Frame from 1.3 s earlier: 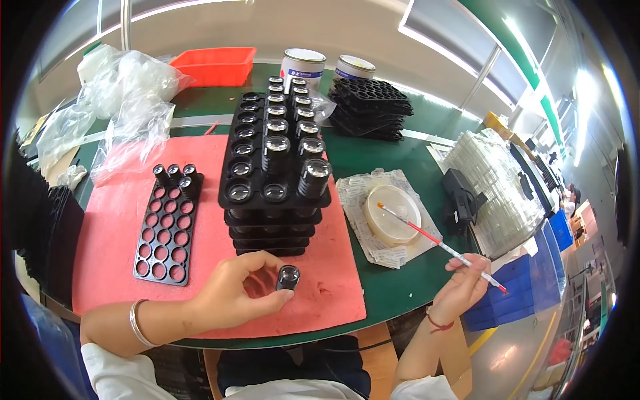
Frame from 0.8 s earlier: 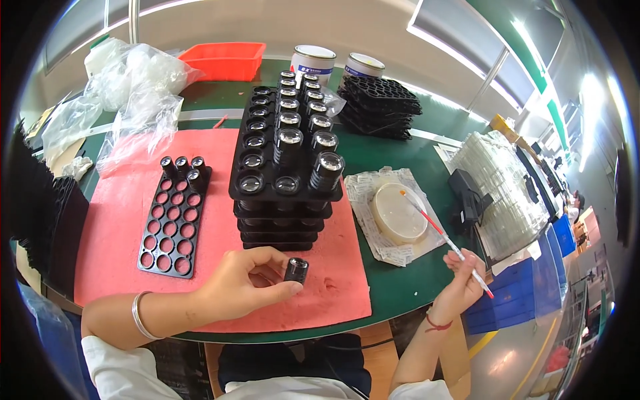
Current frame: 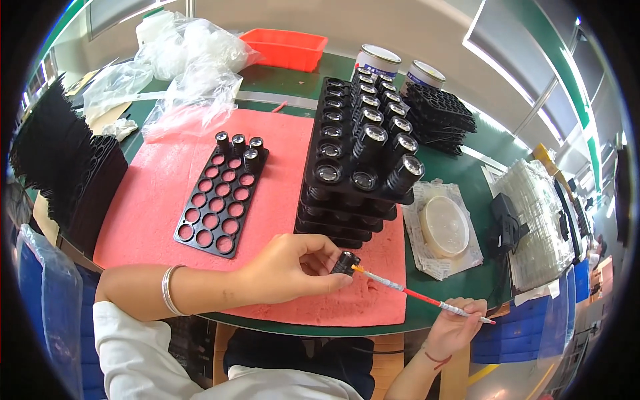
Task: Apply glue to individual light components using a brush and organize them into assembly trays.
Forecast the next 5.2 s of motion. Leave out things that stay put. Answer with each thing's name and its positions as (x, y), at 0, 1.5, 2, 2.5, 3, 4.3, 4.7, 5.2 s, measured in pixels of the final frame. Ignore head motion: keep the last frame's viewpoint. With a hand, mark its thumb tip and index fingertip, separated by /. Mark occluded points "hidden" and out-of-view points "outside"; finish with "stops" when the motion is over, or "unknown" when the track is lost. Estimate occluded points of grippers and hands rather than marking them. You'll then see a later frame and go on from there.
black cylindrical light component: (345, 264) (232, 158) stops
black cylindrical light component: (371, 143) (371, 143) (371, 143) (369, 142) (346, 270) stops
left hand: (345, 282)/(331, 272) (233, 169)/(225, 162) (243, 151)/(231, 140) (358, 157)/(341, 132) (345, 288)/(340, 271) (342, 282)/(345, 273) (345, 280)/(341, 274) (340, 279)/(343, 269)
right hand: (486, 313)/(469, 310) (483, 313)/(472, 311) (482, 315)/(470, 316) (484, 316)/(468, 310) (480, 322)/(469, 315) (480, 319)/(468, 316) (468, 322)/(465, 317) (464, 323)/(461, 318)

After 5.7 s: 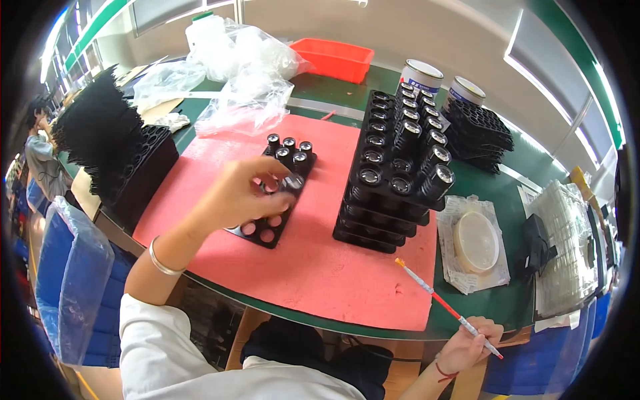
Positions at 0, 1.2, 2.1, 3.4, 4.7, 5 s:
red and white glue brush: (450, 310) (446, 311) (507, 300) (493, 299) (450, 315) (451, 312)
black cylindrical light component: (291, 186) hidden (265, 152) stops
black cylindrical light component: (407, 136) (406, 136) (370, 302) (377, 277) (382, 271) (354, 284)
left hand: (286, 200)/(285, 182) (385, 140)/(372, 113) (358, 310)/(369, 292) (370, 292)/(370, 276) (373, 282)/(386, 267) (342, 295)/(353, 272)
right hand: (484, 335)/(481, 331) (485, 332)/(484, 324) (518, 305)/(513, 303) (526, 323)/(513, 322) (493, 335)/(482, 335) (497, 336)/(483, 334)

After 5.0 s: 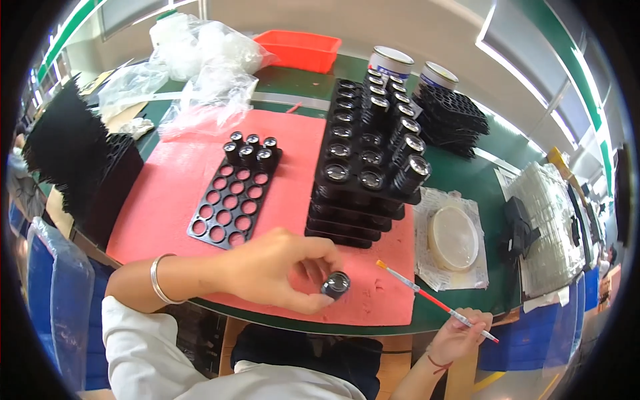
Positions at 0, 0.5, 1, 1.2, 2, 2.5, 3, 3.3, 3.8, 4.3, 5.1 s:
black cylindrical light component: (335, 285) (258, 171) stops
black cylindrical light component: (376, 111) (376, 111) (376, 111) (377, 113) (356, 271) (355, 271) (355, 272) (356, 273) (263, 197) (243, 165) (243, 167)
left hand: (323, 297)/(332, 271) (259, 181)/(251, 166) (333, 128)/(317, 108) (370, 124)/(349, 102) (351, 287)/(346, 269) (354, 289)/(346, 273) (349, 287)/(352, 270) (348, 286)/(359, 268) (264, 218)/(264, 193) (244, 176)/(235, 162) (370, 114)/(347, 90)
right hand: (488, 324)/(473, 322) (485, 321)/(470, 325) (481, 325)/(466, 322) (481, 325)/(467, 319) (489, 330)/(476, 327) (481, 333)/(469, 325) (478, 328)/(467, 325) (482, 326)/(469, 324) (484, 326)/(468, 322) (479, 323)/(462, 321) (468, 326)/(458, 318)

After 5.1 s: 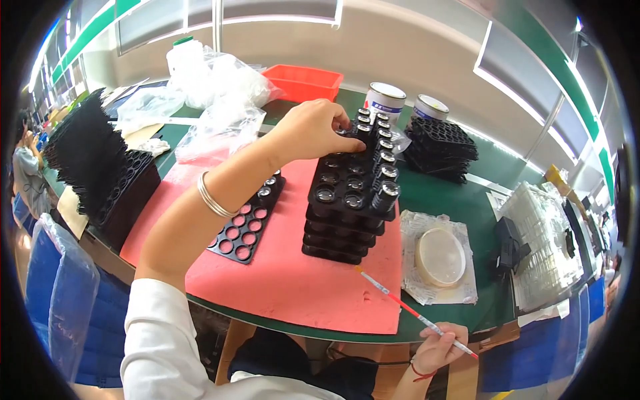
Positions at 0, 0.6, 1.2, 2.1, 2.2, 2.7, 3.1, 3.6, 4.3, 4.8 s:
red and white glue brush: (416, 314) (430, 312) (413, 319) (418, 315) (420, 315) (421, 313) (416, 314) (412, 315) (422, 326) (413, 324)
black cylindrical light component: (363, 136) (340, 292) (342, 274) (331, 275) (311, 267) (235, 186) stops
black cylindrical light component: (364, 121) (364, 121) (364, 121) (364, 121) (364, 121) (364, 121) (364, 121) (360, 124) (344, 277) (345, 285)
left hand: (358, 146)/(339, 125) (336, 305)/(339, 285) (341, 287)/(333, 280) (326, 288)/(334, 275) (308, 279)/(312, 261) (236, 195)/(230, 185) (258, 161)/(248, 146) (360, 132)/(345, 116) (340, 292)/(337, 282) (337, 297)/(339, 286)
right hand: (453, 334)/(445, 328) (468, 337)/(461, 332) (450, 343)/(451, 335) (454, 338)/(453, 332) (454, 339)/(453, 332) (455, 337)/(453, 330) (450, 337)/(448, 331) (444, 335)/(443, 329) (475, 342)/(461, 336) (470, 339)/(454, 331)

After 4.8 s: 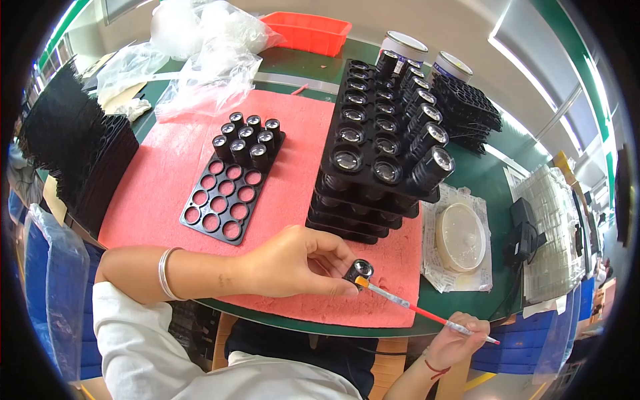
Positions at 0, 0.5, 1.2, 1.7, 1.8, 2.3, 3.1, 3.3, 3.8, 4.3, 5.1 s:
red and white glue brush: (427, 314) (430, 311) (439, 306) (437, 306) (438, 306) (433, 307) (448, 303) (448, 305) (429, 310) (428, 305) (501, 295)
black cylindrical light component: (358, 274) (358, 274) (340, 272) (255, 168) stops
black cylindrical light component: (386, 64) (386, 64) (386, 64) (386, 64) (386, 64) (386, 64) (350, 291) (354, 259) (353, 262) (352, 258) (337, 268)
left hand: (348, 290)/(350, 273) (348, 290)/(358, 273) (330, 287)/(333, 260) (251, 184)/(242, 167) (252, 183)/(242, 168) (349, 76)/(331, 53) (346, 306)/(366, 275) (351, 275)/(351, 254) (349, 280)/(346, 261) (344, 276)/(351, 256) (332, 284)/(341, 257)
right hand: (485, 338)/(469, 325) (487, 334)/(471, 326) (490, 331)/(475, 328) (487, 332)/(471, 329) (486, 332)/(470, 329) (476, 334)/(464, 325) (488, 334)/(478, 328) (483, 338)/(478, 332) (464, 341)/(468, 332) (466, 334)/(465, 327) (513, 314)/(511, 306)

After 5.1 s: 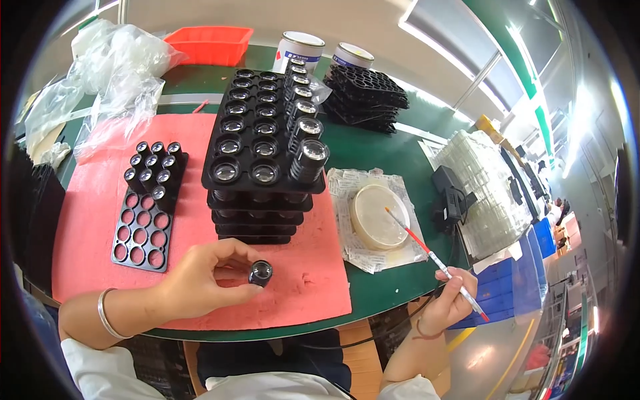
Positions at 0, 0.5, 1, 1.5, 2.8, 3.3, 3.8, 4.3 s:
red and white glue brush: (438, 262) (432, 254) (427, 253) (418, 261) (404, 269) (398, 276) (376, 290) (367, 289)
black cylindrical light component: (260, 274) (261, 274) (268, 264) (271, 270) (209, 278) (261, 281) (268, 273) (267, 274)
left hand: (257, 290)/(260, 262) (258, 291)/(259, 263) (267, 283)/(263, 264) (263, 287)/(273, 261) (208, 296)/(210, 266) (258, 296)/(260, 275) (263, 287)/(258, 276) (263, 288)/(265, 276)
right hand: (457, 276)/(453, 269) (452, 259)/(442, 258) (465, 274)/(457, 270) (456, 284)/(448, 281) (453, 289)/(441, 287) (456, 282)/(440, 284) (439, 298)/(425, 295) (428, 304)/(416, 297)

